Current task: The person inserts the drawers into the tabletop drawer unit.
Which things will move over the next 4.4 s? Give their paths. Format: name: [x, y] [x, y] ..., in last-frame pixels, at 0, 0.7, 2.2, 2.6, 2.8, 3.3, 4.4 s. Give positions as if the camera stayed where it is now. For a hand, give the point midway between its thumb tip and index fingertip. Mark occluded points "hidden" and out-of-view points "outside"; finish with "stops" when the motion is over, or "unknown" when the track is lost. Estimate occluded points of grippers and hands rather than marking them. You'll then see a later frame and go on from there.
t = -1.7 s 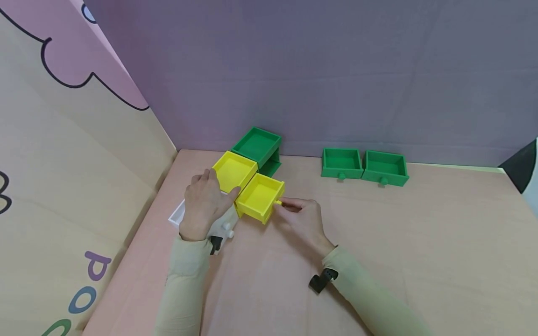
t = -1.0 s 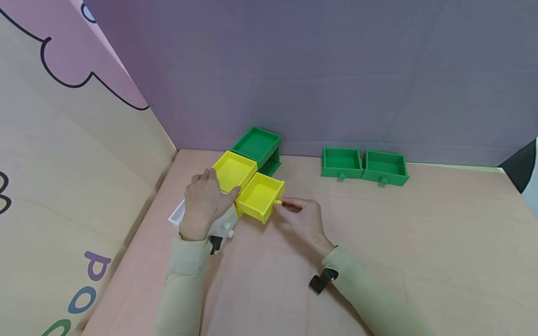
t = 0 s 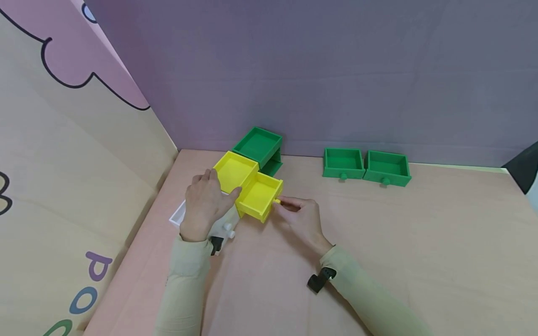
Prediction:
yellow drawer: [260, 196] [259, 194] [256, 192] [255, 192] [254, 192] [253, 191] [249, 189]
right hand: [285, 201] [284, 199] [276, 196] [274, 196] [273, 196] [273, 194] [266, 191]

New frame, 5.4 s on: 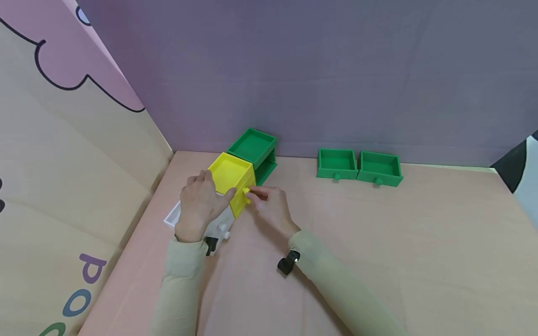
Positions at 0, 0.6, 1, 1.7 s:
left hand: [234, 182] [235, 181] [259, 162] [261, 150]
right hand: [258, 191] [260, 191] [277, 186] [322, 180]

